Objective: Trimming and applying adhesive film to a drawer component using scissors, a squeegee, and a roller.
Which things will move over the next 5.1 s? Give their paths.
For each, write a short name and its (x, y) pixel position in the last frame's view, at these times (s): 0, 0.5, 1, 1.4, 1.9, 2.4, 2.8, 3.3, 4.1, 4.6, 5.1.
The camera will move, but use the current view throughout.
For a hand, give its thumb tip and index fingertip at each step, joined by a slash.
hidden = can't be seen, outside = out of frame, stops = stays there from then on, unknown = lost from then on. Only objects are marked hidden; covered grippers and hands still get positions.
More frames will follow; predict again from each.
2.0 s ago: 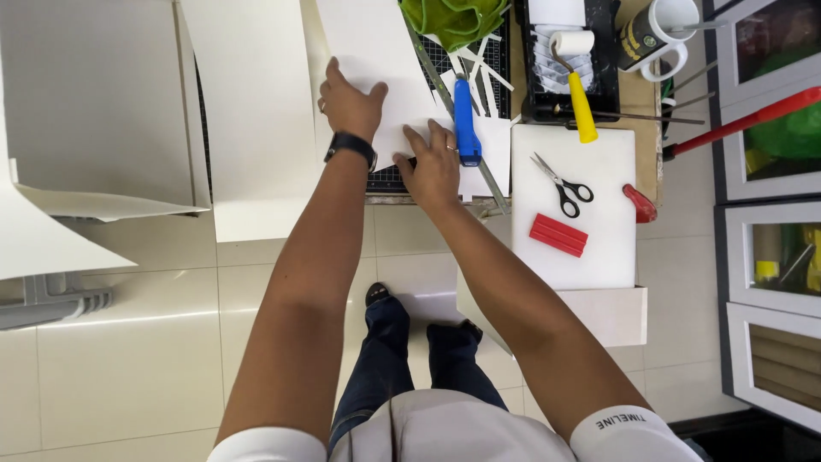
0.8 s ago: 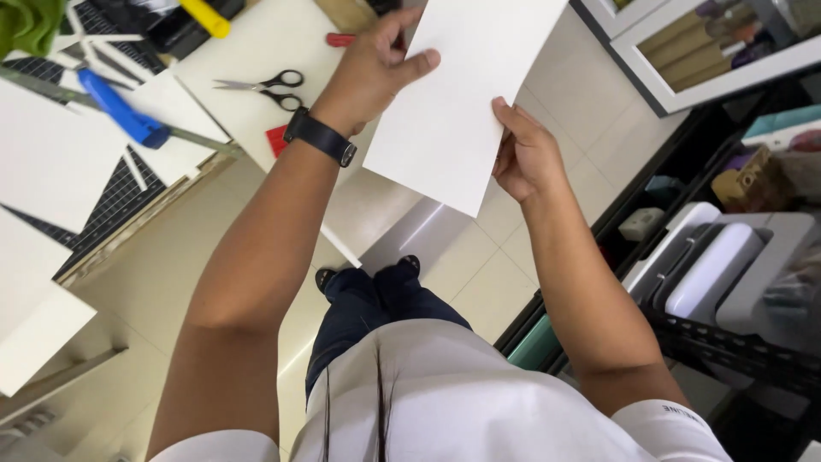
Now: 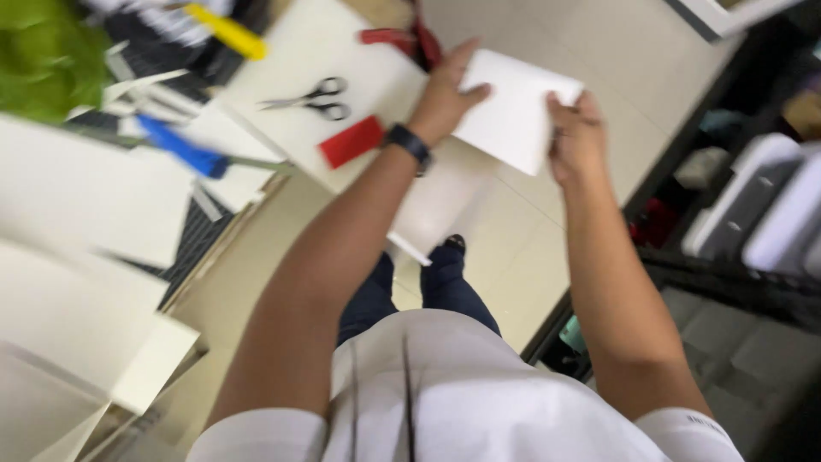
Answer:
white adhesive film strip: (516, 96) (514, 3) (528, 31) (500, 80) (468, 150) (457, 162) (452, 167) stops
left hand: (490, 87)/(479, 40) (467, 74)/(445, 16) (473, 72)/(469, 35) (444, 101)/(451, 73) (416, 168)/(422, 143) (390, 186)/(396, 170) (383, 192)/(388, 179) stops
right hand: (548, 96)/(556, 85) (587, 15)/outside (550, 39)/(580, 0) (515, 95)/(546, 66) (467, 179)/(504, 162) (438, 235)/(441, 244) (435, 242)/(437, 254) stops

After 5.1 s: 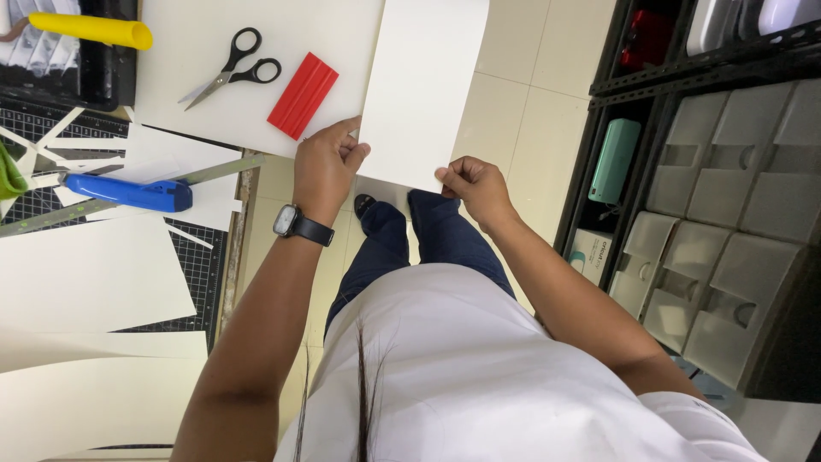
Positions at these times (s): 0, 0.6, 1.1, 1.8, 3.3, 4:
white adhesive film strip: (422, 80) (421, 79) (423, 80) (422, 85) (425, 30) (420, 101)
red plastic squeegee: (303, 95) (303, 95) (303, 95) (303, 95) (303, 95) (305, 118)
left hand: (363, 144)/(357, 122) (364, 145)/(357, 122) (364, 145)/(354, 118) (426, 155)/(436, 127) (447, 139)/(417, 90) (404, 177)/(380, 183)
right hand: (440, 171)/(444, 179) (439, 171)/(444, 179) (439, 171)/(444, 179) (437, 171)/(442, 179) outside (315, 117)/(289, 110)

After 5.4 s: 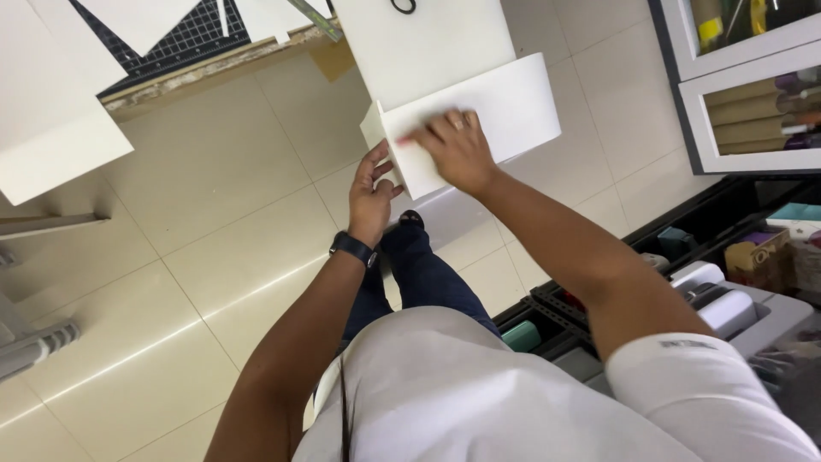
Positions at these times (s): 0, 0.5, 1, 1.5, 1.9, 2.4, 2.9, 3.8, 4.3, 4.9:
red plastic squeegee: (408, 140) (405, 147) (452, 149) (529, 71) (532, 82) (433, 141) (417, 170) (442, 98) (536, 103) (385, 150)
left hand: (386, 186)/(385, 141) (382, 188)/(384, 143) (384, 169)/(385, 140) (385, 168)/(385, 137) (384, 162)/(384, 136) (382, 159)/(385, 136) (374, 163)/(378, 136) (379, 162)/(382, 137) (381, 156)/(383, 138) (380, 148)/(383, 136)
right hand: (421, 140)/(411, 137) (418, 147)/(410, 144) (470, 156)/(446, 142) (526, 92)/(551, 60) (526, 102)/(553, 72) (441, 167)/(439, 138) (433, 173)/(413, 157) (453, 122)/(453, 101) (529, 120)/(554, 95) (397, 180)/(394, 139)

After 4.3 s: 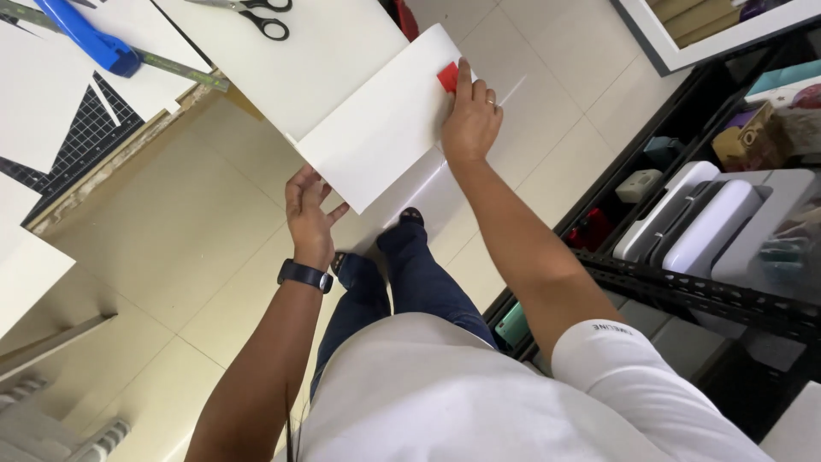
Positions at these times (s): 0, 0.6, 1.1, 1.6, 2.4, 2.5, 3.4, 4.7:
red plastic squeegee: (450, 78) (321, 176) (458, 96) (467, 98) (413, 65) (411, 57) (446, 112) (403, 138)
left hand: (316, 185)/(313, 166) (312, 178)/(313, 164) (364, 174)/(373, 157) (431, 102)/(440, 73) (416, 169)/(394, 122) (415, 169)/(394, 122) (416, 165)/(394, 119) (396, 182)/(294, 178)
right hand: (453, 96)/(466, 64) (346, 199)/(325, 164) (451, 104)/(456, 86) (468, 108)/(466, 65) (428, 65)/(413, 61) (426, 53)/(411, 51) (460, 105)/(449, 108) (415, 132)/(404, 132)

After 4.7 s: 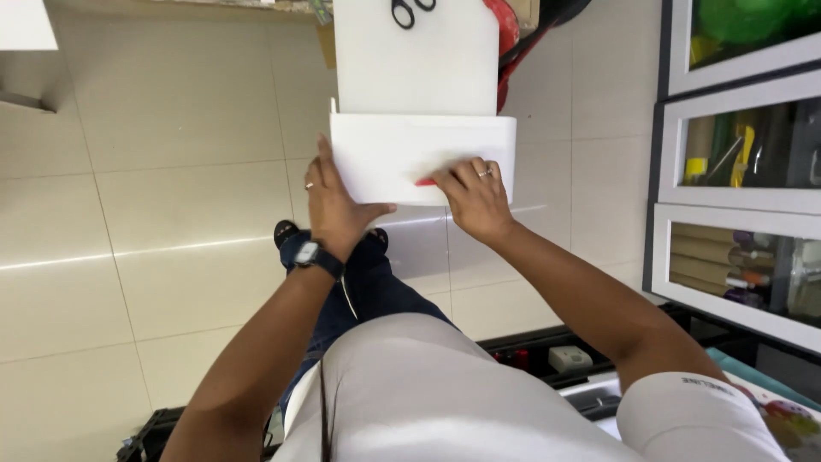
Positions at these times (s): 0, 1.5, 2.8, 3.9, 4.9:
red plastic squeegee: (428, 181) (407, 123) (460, 128) (470, 178) (422, 170)
left hand: (394, 210)/(314, 137) (403, 212)/(332, 146) (397, 210)/(330, 145) (389, 208)/(332, 139) (323, 160)/(336, 139)
right hand: (441, 185)/(433, 178) (423, 127)/(414, 118) (462, 151)/(470, 135) (470, 194)/(469, 202) (425, 198)/(428, 166)

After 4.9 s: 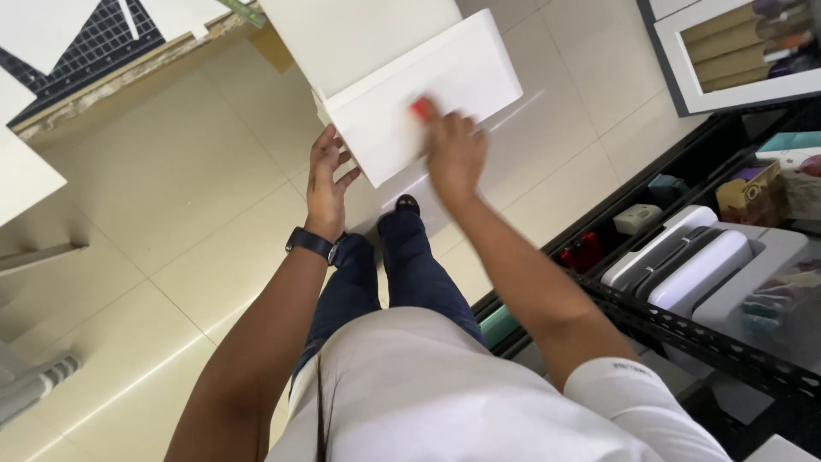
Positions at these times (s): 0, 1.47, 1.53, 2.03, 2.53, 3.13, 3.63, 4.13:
red plastic squeegee: (422, 109) (350, 120) (365, 150) (441, 38) (412, 64) (455, 38) (382, 118) (381, 140)
left hand: (334, 149)/(332, 125) (330, 145)/(334, 125) (330, 145)/(333, 126) (333, 146)/(333, 131) (336, 142)/(333, 126) (333, 139)/(330, 125) stops
right hand: (438, 134)/(426, 102) (376, 139)/(360, 122) (395, 150)/(379, 130) (445, 89)/(450, 52) (442, 88)/(443, 42) (451, 78)/(455, 44) (412, 135)/(415, 106) (414, 155)/(400, 121)

